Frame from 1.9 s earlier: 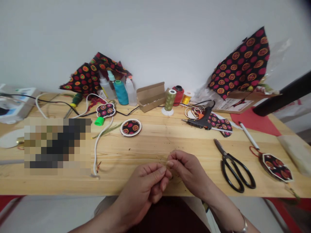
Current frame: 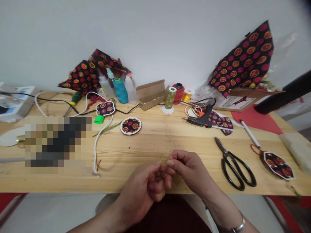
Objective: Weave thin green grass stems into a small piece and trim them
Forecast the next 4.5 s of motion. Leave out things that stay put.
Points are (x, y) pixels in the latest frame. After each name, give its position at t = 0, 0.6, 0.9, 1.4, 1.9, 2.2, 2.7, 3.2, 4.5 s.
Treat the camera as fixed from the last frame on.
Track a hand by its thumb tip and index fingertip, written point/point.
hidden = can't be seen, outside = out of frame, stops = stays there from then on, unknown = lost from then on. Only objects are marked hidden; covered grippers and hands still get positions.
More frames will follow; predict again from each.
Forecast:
bunch of thin green stems: (167, 165) (167, 166) (167, 165) (160, 157) (160, 158) (156, 155) (158, 155) (167, 169) (170, 168)
left hand: (163, 163)/(173, 174) (171, 169)/(176, 180) (168, 167)/(174, 175) (162, 157)/(167, 164) (160, 156)/(163, 157) (150, 147)/(152, 148) (141, 143)/(142, 149) (164, 161)/(169, 157) (170, 169)/(174, 174)
right hand: (167, 161)/(172, 170) (166, 163)/(172, 171) (175, 154)/(168, 152) (163, 158)/(153, 165) (163, 163)/(158, 170) (171, 161)/(169, 169) (180, 160)/(180, 167) (175, 165)/(178, 178) (189, 146)/(186, 150)

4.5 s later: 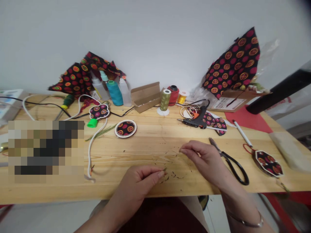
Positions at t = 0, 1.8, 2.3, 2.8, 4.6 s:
black scissors: (229, 162) (183, 187) (182, 186) hidden hidden
bunch of thin green stems: (165, 171) (160, 166) (162, 168) (162, 168) (144, 152)
left hand: (164, 172)/(169, 177) (161, 167)/(165, 165) (163, 169)/(169, 167) (162, 168)/(169, 167) (145, 155)/(147, 154)
right hand: (184, 148)/(180, 152) (192, 202)/(178, 205) (186, 198)/(177, 200) unknown

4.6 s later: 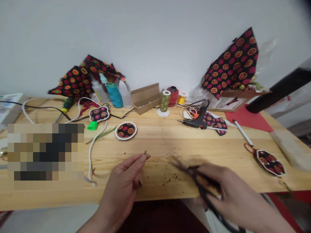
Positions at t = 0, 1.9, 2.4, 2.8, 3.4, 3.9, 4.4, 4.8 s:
bunch of thin green stems: (145, 154) (155, 162) (155, 165) (154, 168) (153, 169) (152, 171) (153, 171) (160, 163)

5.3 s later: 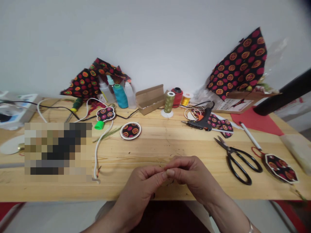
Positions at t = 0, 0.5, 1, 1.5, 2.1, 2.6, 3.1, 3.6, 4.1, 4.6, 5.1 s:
bunch of thin green stems: (166, 170) (170, 169) (176, 164) (182, 157) (170, 162) (171, 162) (177, 162) (173, 162) (168, 172) (163, 178) (161, 177)
left hand: (171, 172)/(175, 176) (166, 171)/(173, 168) (161, 166)/(165, 163) (145, 156)/(142, 144) (166, 167)/(173, 164) (165, 165)/(171, 177) (168, 169)/(173, 179) (158, 163)/(162, 165) (168, 167)/(172, 186) (164, 164)/(168, 172) (165, 164)/(169, 167)
right hand: (166, 173)/(165, 170) (172, 165)/(176, 171) (189, 151)/(191, 158) (195, 149)/(195, 155) (171, 161)/(174, 168) (174, 156)/(177, 162) (186, 146)/(183, 152) (184, 149)/(184, 156) (175, 175)/(174, 183) (173, 213)/(172, 223) outside

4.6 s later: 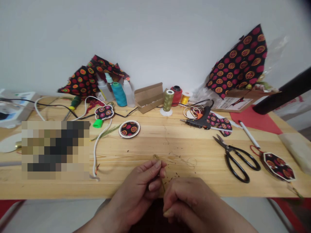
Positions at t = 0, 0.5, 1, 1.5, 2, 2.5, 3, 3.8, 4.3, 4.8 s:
black scissors: (234, 156) (234, 156) (234, 156) (234, 156) (234, 156) (234, 156) (234, 156) (233, 155) (234, 156) (214, 192)
bunch of thin green stems: (161, 176) (159, 175) (159, 176) (166, 166) (167, 174) (165, 175) (159, 186) (159, 184) (160, 183) (159, 182)
left hand: (162, 162)/(166, 170) (163, 162)/(167, 165) (163, 164)/(167, 168) (168, 168)/(167, 183) (167, 174)/(165, 190) (168, 172)/(163, 190) (167, 171)/(168, 183) (163, 165)/(166, 170) (163, 164)/(167, 171) (165, 165)/(169, 168)
right hand: (170, 210)/(170, 220) outside (167, 230)/outside (178, 161)/(176, 146) (165, 182)/(152, 173) (170, 170)/(167, 175) (174, 159)/(171, 164) (231, 159)/(230, 153) (236, 162)/(237, 155) (212, 209)/(211, 202)

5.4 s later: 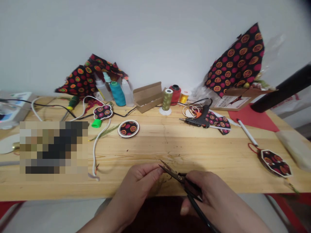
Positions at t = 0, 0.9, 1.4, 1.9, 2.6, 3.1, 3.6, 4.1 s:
black scissors: (190, 188) (189, 187) (190, 185) (224, 163) (231, 151) stops
bunch of thin green stems: (159, 178) (161, 179) (162, 175) (152, 168) (146, 161) (145, 152) (156, 150) (160, 149)
single thin green strand: hidden hidden hidden (174, 156) (174, 156) (167, 157) (175, 147) (167, 152)
left hand: (167, 167)/(176, 169) (168, 168)/(177, 168) (167, 167)/(176, 165) (156, 152)/(158, 154) (151, 133)/(155, 134) (150, 135)/(154, 136) (155, 143)/(159, 145) (160, 145)/(165, 148)
right hand: (183, 204)/(191, 202) (194, 199)/(186, 208) (193, 198)/(183, 208) (221, 168)/(227, 171) (232, 152)/(229, 158) (171, 160)/(169, 162) (179, 145)/(181, 150) (172, 154)/(170, 160)

